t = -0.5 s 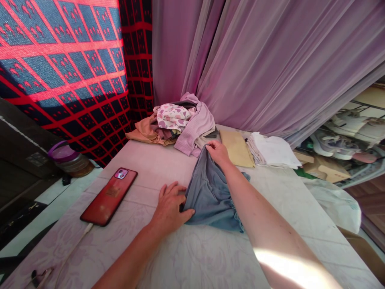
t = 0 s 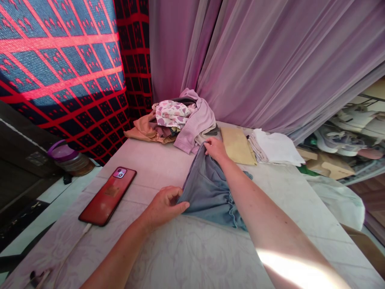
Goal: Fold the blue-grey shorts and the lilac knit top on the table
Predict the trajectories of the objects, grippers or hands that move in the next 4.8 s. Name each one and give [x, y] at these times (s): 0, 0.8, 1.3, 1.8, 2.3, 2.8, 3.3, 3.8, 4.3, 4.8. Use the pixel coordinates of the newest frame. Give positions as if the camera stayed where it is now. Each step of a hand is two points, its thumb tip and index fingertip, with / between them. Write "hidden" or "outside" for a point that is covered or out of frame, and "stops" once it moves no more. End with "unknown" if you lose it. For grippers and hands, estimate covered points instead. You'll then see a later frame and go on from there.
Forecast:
blue-grey shorts: [211, 193] [207, 188] [209, 184] [212, 187] [220, 195] [220, 193] [218, 192] [220, 191] [221, 193] [224, 185]
left hand: [188, 202]/[180, 207] [177, 199]/[175, 191] [179, 199]/[175, 197] [179, 200]/[172, 199] [185, 210]/[180, 214] [189, 218]/[194, 215] [184, 214]/[188, 214] [184, 213]/[190, 211] [183, 217]/[190, 218] [199, 176]/[197, 174]
right hand: [205, 144]/[203, 144] [202, 149]/[201, 144] [218, 201]/[215, 201] [239, 217]/[227, 212] [247, 222]/[241, 219] [246, 205]/[238, 202] [248, 232]/[238, 214] [245, 228]/[236, 215] [243, 231]/[234, 229] [247, 195]/[240, 196]

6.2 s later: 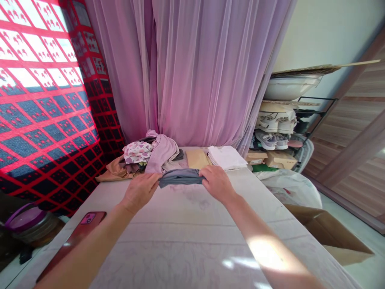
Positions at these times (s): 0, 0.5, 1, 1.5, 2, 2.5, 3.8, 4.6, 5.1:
blue-grey shorts: [180, 177] [182, 204] [183, 205] [183, 205] [182, 206] [182, 207] [180, 208] [185, 206] [189, 204]
left hand: [157, 181]/[162, 178] [157, 222]/[165, 217] [159, 224]/[165, 219] [159, 225]/[165, 220] [160, 225]/[165, 220] [163, 228]/[165, 222] [161, 197]/[160, 190] [175, 206]/[177, 200] [176, 202]/[178, 198]
right hand: [204, 179]/[198, 179] [202, 215]/[197, 214] [205, 217]/[197, 217] [205, 220]/[201, 222] [202, 208]/[199, 207] [186, 204]/[185, 194] [186, 204]/[188, 191] [195, 194]/[191, 189] [213, 192]/[211, 191]

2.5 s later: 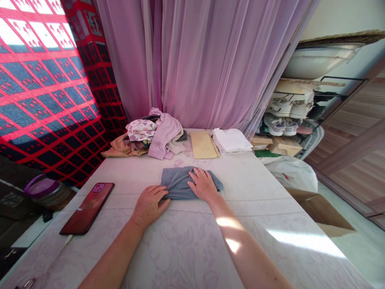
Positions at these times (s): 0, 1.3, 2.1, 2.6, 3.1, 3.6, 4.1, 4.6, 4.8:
left hand: [168, 199]/[169, 195] [165, 173]/[164, 168] [179, 182]/[180, 177] [179, 178]/[181, 175] [181, 183]/[180, 174] [182, 184]/[180, 175] [182, 184]/[180, 174] [180, 181]/[180, 172] [182, 184]/[181, 174]
right hand: [189, 181]/[188, 172] [189, 180]/[191, 169] [198, 172]/[194, 167] [215, 171]/[214, 170] [217, 177]/[220, 187] [213, 180]/[211, 180] [210, 168]/[205, 174] [219, 181]/[218, 174] [217, 180]/[215, 177]

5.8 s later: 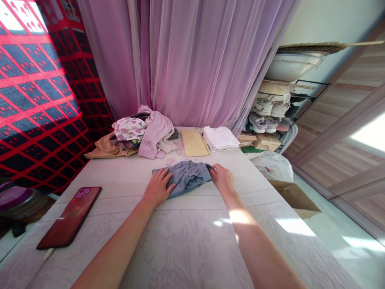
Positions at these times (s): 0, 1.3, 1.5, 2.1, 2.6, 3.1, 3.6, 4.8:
left hand: [175, 184]/[173, 174] [177, 186]/[173, 174] [176, 186]/[173, 174] [175, 186]/[172, 175] [171, 180]/[171, 173] [153, 186]/[151, 192] [159, 190]/[156, 194] [156, 191]/[152, 184]
right hand: [210, 170]/[210, 170] [205, 164]/[206, 163] [203, 165]/[204, 165] [200, 173]/[206, 177] [204, 170]/[202, 174] [205, 173]/[203, 176] [206, 173]/[204, 174] [210, 177]/[211, 174]

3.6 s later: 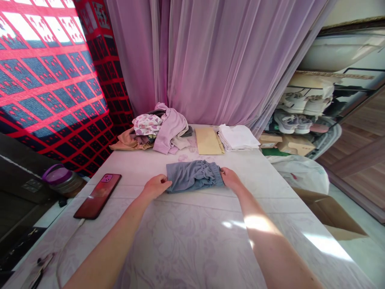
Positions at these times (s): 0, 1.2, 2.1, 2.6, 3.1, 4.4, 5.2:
blue-grey shorts: [192, 176] [193, 176] [190, 178] [192, 178] [191, 171] [190, 177] [208, 176]
left hand: [170, 182]/[167, 186] [167, 184]/[164, 177] [175, 166]/[178, 166] [173, 172]/[171, 168] unknown
right hand: [218, 171]/[216, 173] [222, 176]/[224, 173] [208, 167]/[201, 167] [212, 170]/[205, 161] [217, 167]/[215, 163] [192, 179]/[188, 172] [216, 173]/[216, 163]

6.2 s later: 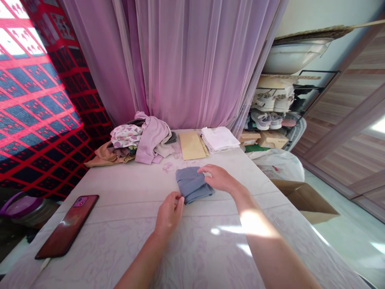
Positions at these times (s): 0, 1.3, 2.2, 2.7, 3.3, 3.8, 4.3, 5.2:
blue-grey shorts: [194, 185] [186, 196] [184, 195] [184, 196] [185, 191] stops
left hand: [182, 199]/[183, 200] [170, 183]/[175, 181] [160, 185]/[164, 185] [170, 193]/[169, 189] [161, 205]/[168, 203] [176, 190]/[172, 190] [173, 192]/[172, 195] [183, 196]/[184, 186]
right hand: [205, 178]/[195, 174] [197, 175]/[195, 178] [191, 180]/[194, 172] [197, 189]/[192, 177] [212, 194]/[203, 186] [192, 187]/[194, 186] [196, 186]/[198, 189] [188, 190]/[183, 184]

